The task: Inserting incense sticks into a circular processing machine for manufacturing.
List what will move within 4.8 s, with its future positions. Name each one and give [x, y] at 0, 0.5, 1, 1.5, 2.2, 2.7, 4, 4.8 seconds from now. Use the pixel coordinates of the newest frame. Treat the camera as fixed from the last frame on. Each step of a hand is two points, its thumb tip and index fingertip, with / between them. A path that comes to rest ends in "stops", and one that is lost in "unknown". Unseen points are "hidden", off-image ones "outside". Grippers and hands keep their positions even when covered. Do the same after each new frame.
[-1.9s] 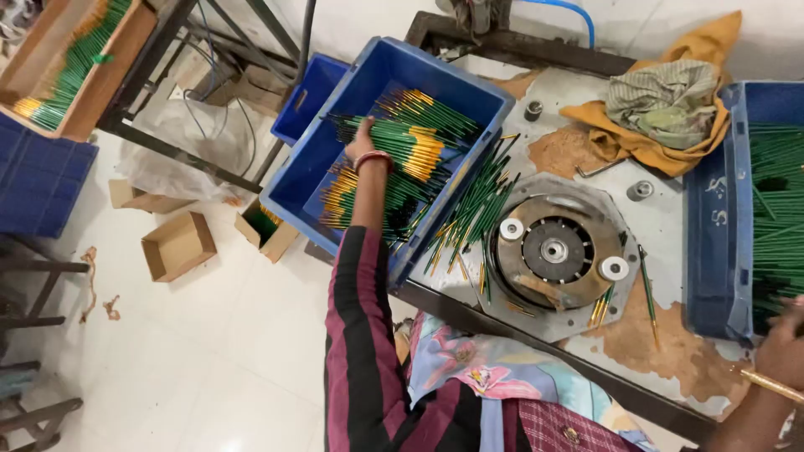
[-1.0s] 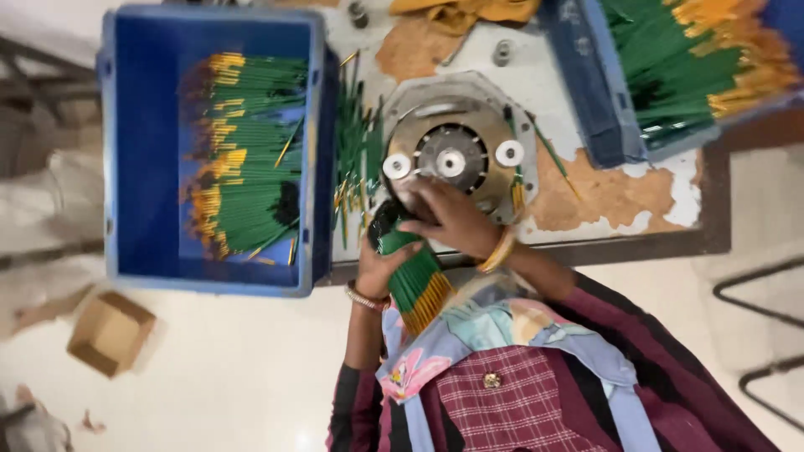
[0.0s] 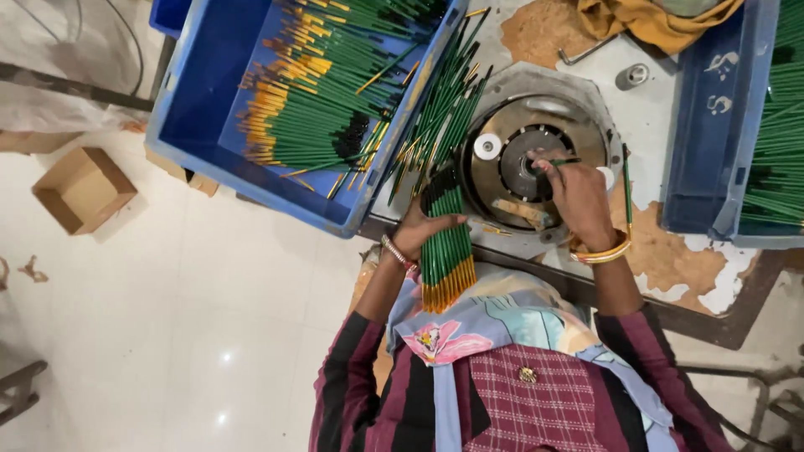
large bundle of green sticks with gold tips: [445, 246] [454, 237] [445, 246] [462, 244] [439, 242] [450, 239] [472, 242] [453, 237]
small bunch of green sticks: [553, 163] [552, 204] [557, 171] [505, 217] [548, 168] [569, 190] [515, 225] [551, 172]
left hand: [456, 221]/[452, 191] [472, 222]/[461, 181] [464, 226]/[460, 208] [486, 238]/[484, 193] [451, 224]/[449, 202] [466, 224]/[462, 194] [494, 243]/[496, 201] [464, 219]/[458, 190]
right hand: [544, 169]/[535, 170] [566, 198]/[562, 194] [552, 176]/[563, 171] [518, 213]/[518, 199] [552, 177]/[554, 166] [560, 184]/[552, 182] [507, 221]/[517, 209] [550, 185]/[549, 163]

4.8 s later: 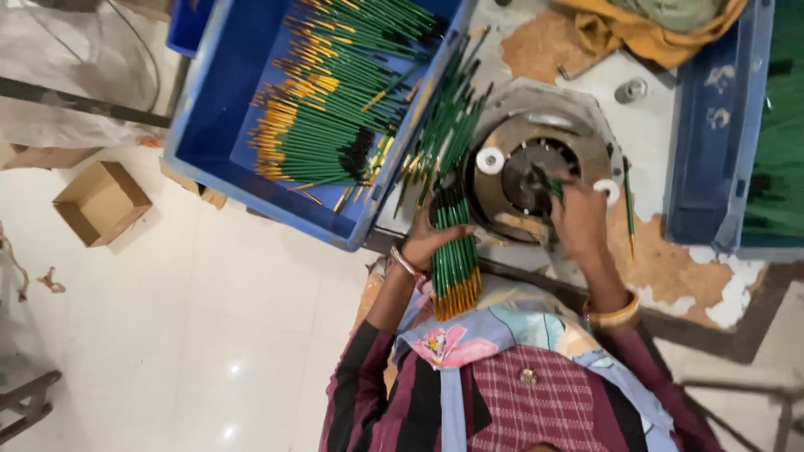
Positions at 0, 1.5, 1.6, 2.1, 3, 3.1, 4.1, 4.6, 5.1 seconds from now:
small bunch of green sticks: [549, 185] [598, 168] [519, 222] [557, 187] [663, 190] [630, 206] [652, 178] [547, 180] [542, 212]
left hand: [465, 231]/[459, 203] [480, 239]/[473, 209] [492, 243]/[485, 206] [460, 226]/[458, 214] [463, 205]/[465, 205] [454, 200]/[457, 206] [469, 217]/[464, 204] [453, 225]/[455, 209] [493, 241]/[485, 201]
right hand: [549, 197]/[547, 176] [561, 170]/[558, 165] [515, 204]/[521, 195] [559, 206]/[568, 177] [606, 194]/[611, 193] [603, 199]/[604, 191] [621, 172]/[629, 172] [551, 186]/[551, 159] [524, 197]/[541, 193]

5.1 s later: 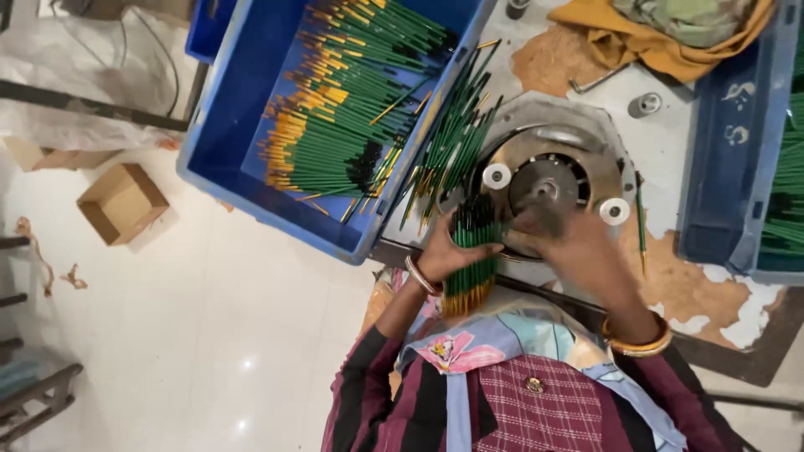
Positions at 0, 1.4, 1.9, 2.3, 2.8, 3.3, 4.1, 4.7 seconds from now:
large bundle of green sticks with gold tips: [471, 255] [469, 253] [455, 254] [460, 255] [455, 257] [452, 257] [460, 258] [466, 256]
small bunch of green sticks: [546, 221] [523, 240] [558, 193] [567, 238] [644, 211] [556, 193] [563, 195] [575, 209]
left hand: [496, 250]/[489, 209] [494, 255]/[483, 210] [464, 227]/[465, 221] [474, 243]/[467, 212] [468, 229]/[467, 220] [465, 240]/[461, 227] [466, 231]/[470, 227] [483, 247]/[479, 229]
right hand: [528, 206]/[546, 201] [515, 247]/[528, 234] [561, 205]/[568, 186] [556, 229]/[550, 211] [619, 190]/[628, 188] [554, 212]/[560, 193] [566, 205]/[573, 188] [549, 203]/[569, 190]

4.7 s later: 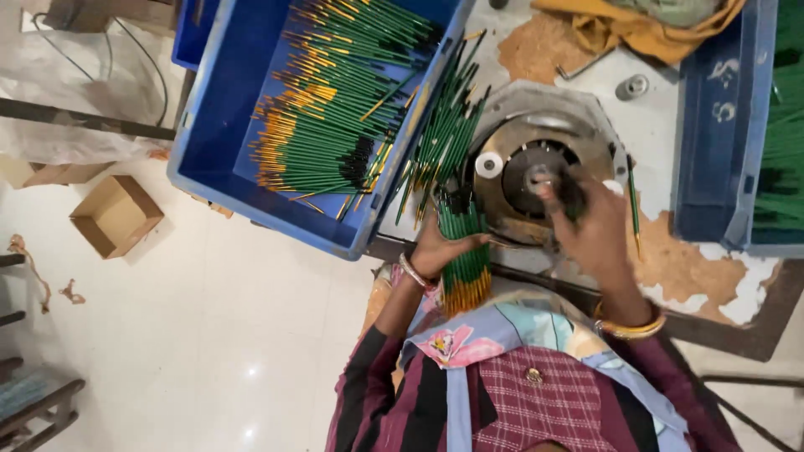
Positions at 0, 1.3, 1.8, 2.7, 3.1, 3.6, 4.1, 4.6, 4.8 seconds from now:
large bundle of green sticks with gold tips: [464, 251] [469, 243] [455, 248] [473, 257] [473, 261] [458, 247] [455, 255] [449, 241] [454, 251]
small bunch of green sticks: [569, 198] [509, 241] [553, 188] [562, 218] [555, 227] [657, 223] [788, 177] hidden hidden
small bunch of green sticks: hidden hidden hidden hidden hidden hidden hidden [631, 175] [609, 189]
left hand: [481, 241]/[476, 224] [495, 252]/[488, 212] [468, 229]/[466, 221] [490, 252]/[491, 224] [495, 260]/[499, 235] [467, 227]/[465, 219] [465, 240]/[459, 218] [466, 209]/[460, 214] [463, 226]/[461, 213]
right hand: [543, 193]/[563, 180] [505, 254]/[512, 231] [552, 200]/[558, 172] [527, 213]/[533, 220] [534, 209]/[521, 204] [644, 231]/[636, 223] [755, 177]/[771, 156] [662, 164]/[644, 167] [581, 187]/[577, 181]

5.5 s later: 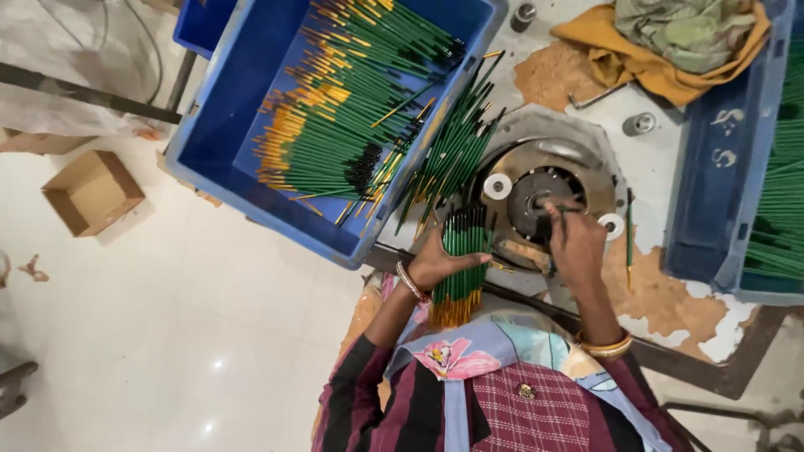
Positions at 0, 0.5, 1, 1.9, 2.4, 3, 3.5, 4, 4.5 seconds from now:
large bundle of green sticks with gold tips: [461, 266] [477, 257] [452, 266] [470, 258] [451, 261] [462, 261] [449, 266] stops
small bunch of green sticks: [562, 211] [519, 247] [564, 212] [588, 244] [562, 204] [573, 246] [555, 212] [560, 236] [566, 211]
left hand: [485, 259]/[479, 240] [490, 269]/[492, 232] [467, 241]/[465, 236] [496, 265]/[498, 229] [467, 253]/[464, 235] [487, 272]/[487, 256] [465, 253]/[462, 236] [486, 261]/[484, 249] [463, 240]/[466, 237]
right hand: [550, 209]/[551, 208] [517, 263]/[518, 248] [558, 215]/[569, 212] [545, 256]/[550, 244] [559, 211]/[554, 204] [565, 250]/[570, 252] [559, 223]/[551, 197] [552, 242]/[552, 232] [567, 224]/[574, 202]

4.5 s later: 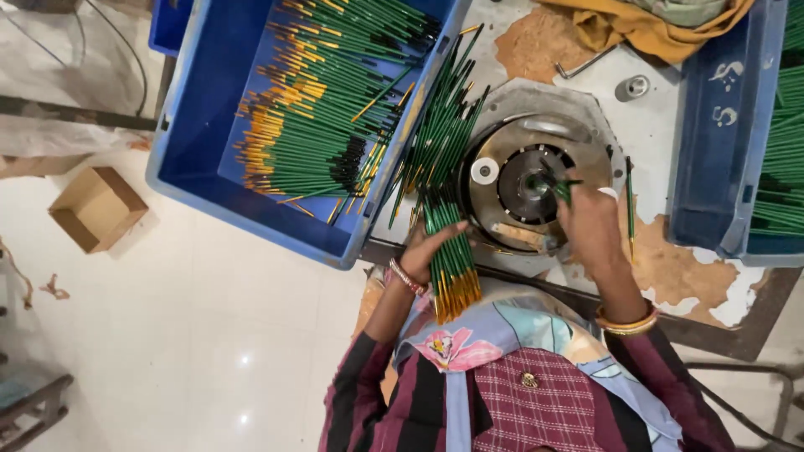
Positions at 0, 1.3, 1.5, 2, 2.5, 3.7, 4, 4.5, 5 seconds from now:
small bunch of green sticks: [559, 187] [554, 189] [540, 189] [607, 164] [552, 191] [550, 194] [556, 184] [550, 259] [510, 196]
left hand: [456, 227]/[459, 223] [459, 229]/[462, 226] [451, 224]/[454, 220] [481, 249]/[473, 229] [462, 226]/[461, 217] [463, 231]/[457, 216] [463, 234]/[463, 226] [465, 237]/[466, 226] [484, 239]/[484, 223]
right hand: [560, 201]/[566, 177] [556, 201]/[561, 185] [548, 200]/[545, 179] [585, 157]/[577, 162] [557, 203]/[562, 181] [556, 199]/[564, 183] [555, 201]/[566, 187] [529, 258]/[526, 259] [492, 211]/[501, 200]

